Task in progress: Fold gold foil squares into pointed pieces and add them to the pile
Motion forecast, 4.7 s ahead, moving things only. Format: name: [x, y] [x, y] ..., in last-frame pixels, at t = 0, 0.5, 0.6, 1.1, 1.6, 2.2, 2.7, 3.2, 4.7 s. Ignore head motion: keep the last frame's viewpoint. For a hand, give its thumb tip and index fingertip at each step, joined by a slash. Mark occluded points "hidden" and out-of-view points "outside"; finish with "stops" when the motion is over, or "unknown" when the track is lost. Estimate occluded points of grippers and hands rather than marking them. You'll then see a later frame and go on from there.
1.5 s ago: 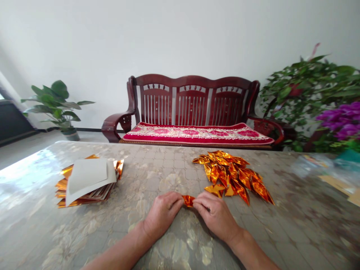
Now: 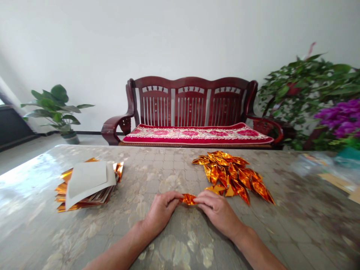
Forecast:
folded gold foil piece: [188, 200] [187, 199] [187, 199] [187, 201] [188, 204] [188, 205] [187, 202] [187, 199] [244, 190]
left hand: [179, 200]/[186, 199] [179, 201]/[186, 201] [179, 201]/[185, 201] [182, 205]/[184, 205] [185, 205]/[189, 208] [184, 206]/[189, 209] [183, 203]/[188, 206] [180, 200]/[186, 202] [175, 196]/[182, 197]
right hand: [198, 203]/[191, 203] [196, 203]/[189, 203] [196, 203]/[190, 203] [195, 204]/[191, 205] [195, 204]/[190, 205] [194, 207]/[189, 209] [195, 205]/[189, 205] [198, 203]/[189, 202] [237, 183]/[234, 183]

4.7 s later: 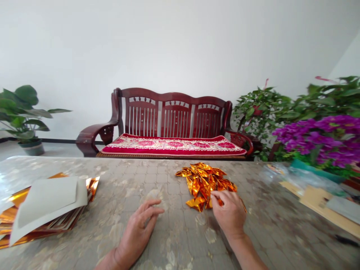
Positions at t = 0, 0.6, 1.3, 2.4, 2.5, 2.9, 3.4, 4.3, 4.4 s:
folded gold foil piece: [220, 201] [233, 196] hidden hidden hidden hidden hidden hidden hidden
left hand: [155, 213]/[163, 213] [156, 216]/[164, 219] [157, 218]/[164, 221] [156, 214]/[164, 212] [156, 213]/[161, 211] [134, 184]/[141, 181] [62, 214]/[70, 191] [65, 211]/[71, 201] [63, 208]/[70, 198]
right hand: [214, 194]/[212, 195] [227, 188]/[225, 186] [227, 193]/[223, 192] [184, 219]/[176, 220] [178, 221]/[172, 225] [176, 221]/[170, 226] [176, 221]/[170, 223] stops

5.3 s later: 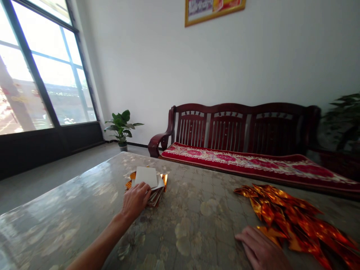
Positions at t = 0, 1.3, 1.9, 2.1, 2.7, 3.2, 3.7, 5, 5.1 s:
white-backed gold foil square: [146, 178] [145, 177] [192, 204] [213, 217] [220, 218] [223, 221] stops
left hand: [150, 190]/[149, 193] [145, 187]/[146, 192] [186, 220]/[189, 223] [206, 238]/[209, 242] [209, 223]/[206, 235] [210, 236]/[213, 236] [212, 233]/[208, 243] [209, 231]/[202, 237] [210, 231]/[202, 236]
right hand: [245, 242]/[238, 241] [246, 242]/[238, 241] [246, 242]/[231, 223] [237, 255]/[217, 227] [237, 228]/[235, 234] [235, 240]/[228, 241] [235, 239]/[237, 253] [236, 238]/[242, 249] [236, 238]/[243, 249]

